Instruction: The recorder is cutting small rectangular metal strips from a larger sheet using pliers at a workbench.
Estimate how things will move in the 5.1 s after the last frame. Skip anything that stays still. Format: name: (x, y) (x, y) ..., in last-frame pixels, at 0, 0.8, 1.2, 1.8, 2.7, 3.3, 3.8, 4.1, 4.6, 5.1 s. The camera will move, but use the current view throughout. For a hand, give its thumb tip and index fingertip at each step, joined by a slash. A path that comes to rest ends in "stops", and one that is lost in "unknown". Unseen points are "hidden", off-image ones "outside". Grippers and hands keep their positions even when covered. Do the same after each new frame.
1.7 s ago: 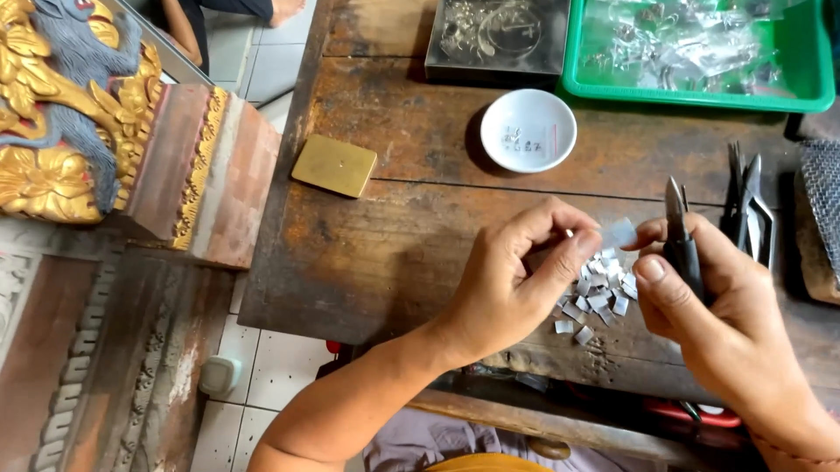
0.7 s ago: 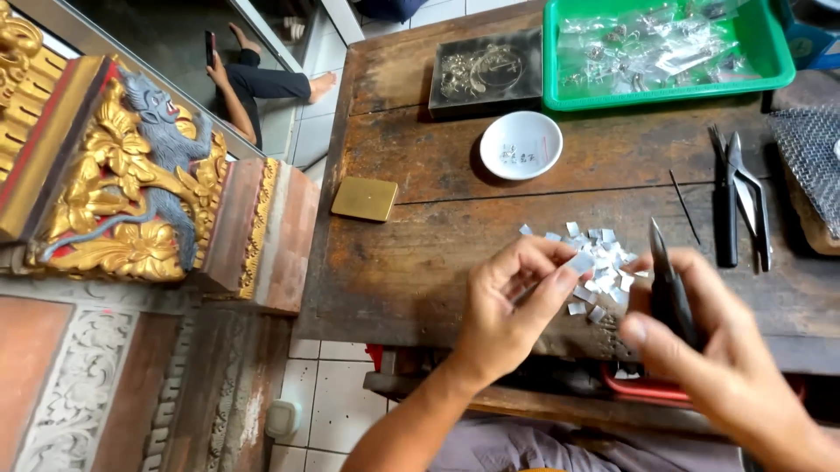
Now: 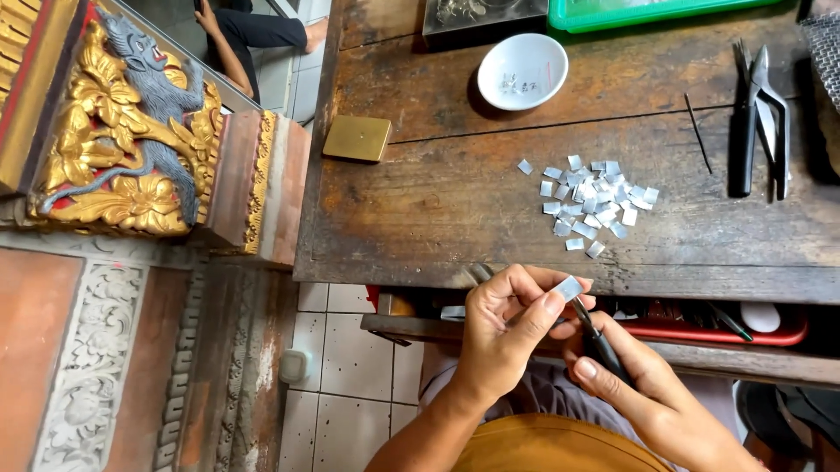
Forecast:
black-handled cutting pliers: (601, 350) (606, 354) (615, 352) (613, 363) (632, 323) (595, 337) (597, 344) (610, 351) (624, 335) (648, 332)
long silver metal strip: (563, 291) (562, 303) (575, 300) (579, 318) (578, 235) (566, 282) (565, 295) (578, 306) (594, 286) (622, 290)
left hand: (553, 294)/(547, 310) (555, 307)/(542, 323) (561, 308)/(558, 316) (555, 314)/(553, 327) (578, 238)/(570, 246) (554, 284)/(554, 292) (552, 297)/(552, 305) (562, 304)/(561, 314) (589, 284)/(586, 296) (612, 284)/(606, 297)
right hand: (586, 368)/(581, 317) (597, 393)/(588, 332) (604, 377)/(606, 322) (605, 385)/(602, 327) (607, 341)/(594, 317) (576, 352)/(564, 313) (581, 363)/(573, 332) (588, 367)/(575, 315) (604, 358)/(593, 341) (621, 350)/(601, 306)

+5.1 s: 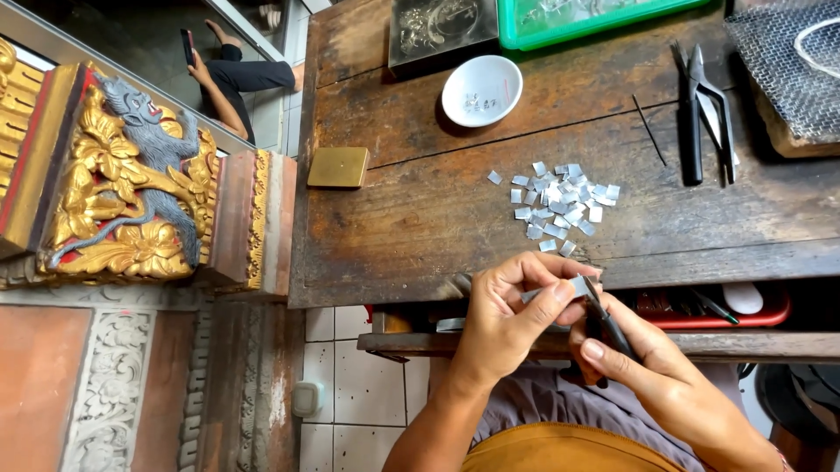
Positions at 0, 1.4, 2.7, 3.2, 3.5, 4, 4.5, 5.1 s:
black-handled cutting pliers: (612, 328) (575, 360) (588, 369) (591, 364) (595, 331) (583, 350) (574, 371) (573, 368)
long silver metal strip: (572, 288) (530, 303) (547, 321) (552, 322) (545, 281) (531, 280) (521, 308) (528, 313)
left hand: (563, 284)/(560, 296) (519, 306)/(528, 309) (531, 326)/(532, 336) (539, 323)/(536, 337) (538, 284)/(537, 293) (520, 284)/(525, 286) (509, 314)/(516, 320) (514, 322)/(517, 328)
right hand: (588, 347)/(568, 308) (562, 376)/(568, 333) (575, 390)/(570, 332) (576, 383)/(565, 336) (577, 359)/(568, 343) (561, 373)/(550, 342) (560, 393)/(563, 343) (552, 387)/(545, 362)

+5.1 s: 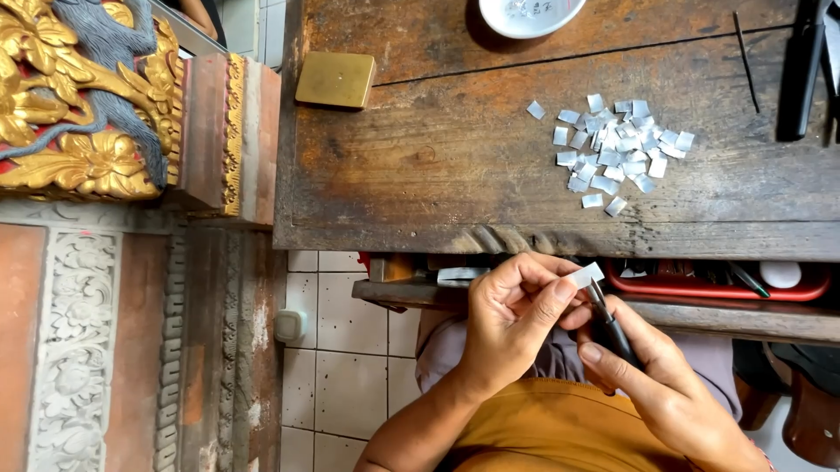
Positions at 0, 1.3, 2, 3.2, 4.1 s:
black-handled cutting pliers: (612, 333) (628, 339) (631, 324) (612, 329) (629, 322)
long silver metal strip: (583, 277) (600, 294) (617, 259) (603, 278) (626, 279)
left hand: (564, 286)/(565, 291) (584, 296)/(578, 308) (600, 248)/(604, 260) (586, 274)/(586, 286) (609, 283)/(600, 297)
right hand: (586, 352)/(577, 322) (603, 359)/(594, 323) (610, 343)/(593, 302) (588, 350)/(583, 317) (608, 346)/(603, 301)

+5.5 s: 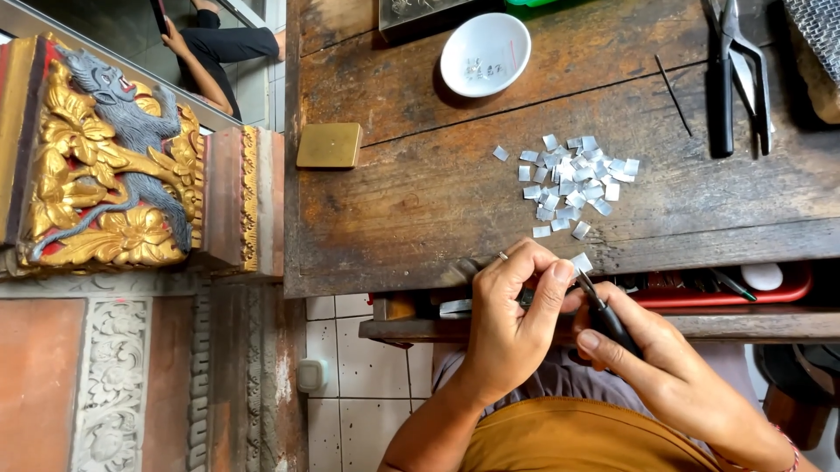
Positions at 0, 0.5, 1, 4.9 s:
black-handled cutting pliers: (606, 321) (609, 329) (611, 334) (696, 170)
long silver metal strip: (580, 264) (581, 278) (591, 287) hidden
left hand: (568, 263)/(560, 283) (567, 278)/(567, 296) (579, 289)/(574, 303) (239, 46)/(269, 18)
right hand: (585, 340)/(583, 301) (593, 354)/(607, 296) (596, 356)/(598, 300) (367, 419)/(321, 359)

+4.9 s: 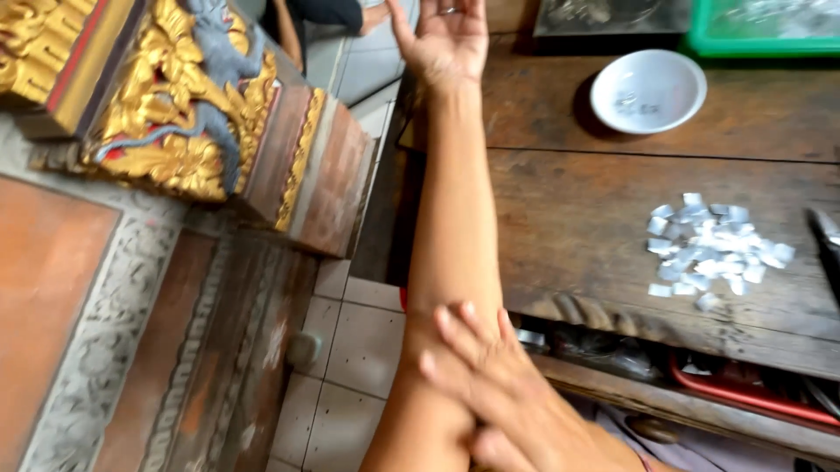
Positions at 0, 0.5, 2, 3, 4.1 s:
black-handled cutting pliers: (829, 249) (829, 249) (829, 249) (829, 249) outside
wooden workbench drawer: (643, 380) (643, 380) (643, 380) (643, 380) (688, 383)
left hand: outside outside (623, 420)/(636, 416) (646, 375)/(631, 390) (696, 419)/(629, 376)
right hand: (464, 434)/(429, 356) (745, 383)/(735, 387) (643, 423)/(666, 440) (640, 389)/(630, 420) outside

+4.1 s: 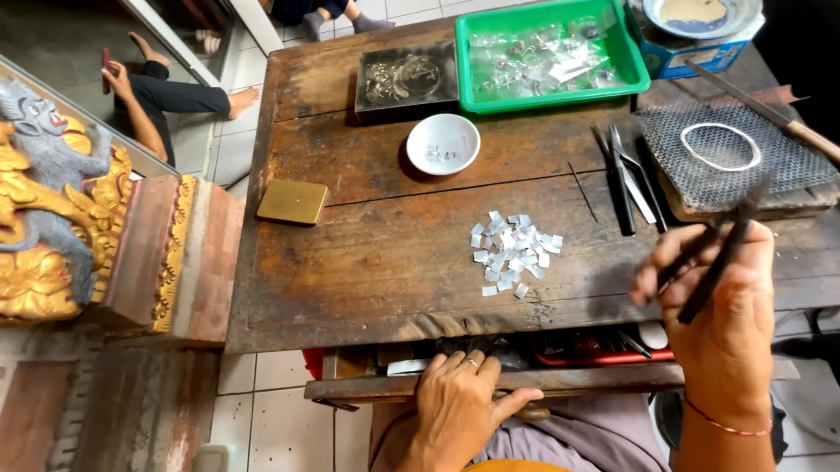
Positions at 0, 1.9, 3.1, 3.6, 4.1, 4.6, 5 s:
black-handled cutting pliers: (715, 252) (622, 241) hidden (598, 264) (592, 277) (600, 271) (593, 273)
small silver metal piece: hidden hidden (523, 223) (518, 223) (540, 260) stops
wooden workbench drawer: (538, 368) (532, 395) stops
left hand: (538, 395)/(489, 378) (515, 199)/(528, 181) (517, 236)/(516, 223) (508, 230)/(505, 219) (532, 253)/(526, 238) (536, 265)/(539, 268) (533, 255)/(538, 264)
right hand: (744, 256)/(710, 247) (589, 246)/(590, 241) (583, 275)/(590, 272) (562, 266)/(562, 248) (560, 271)/(561, 256) (562, 275)/(559, 249) (563, 280)/(555, 252)

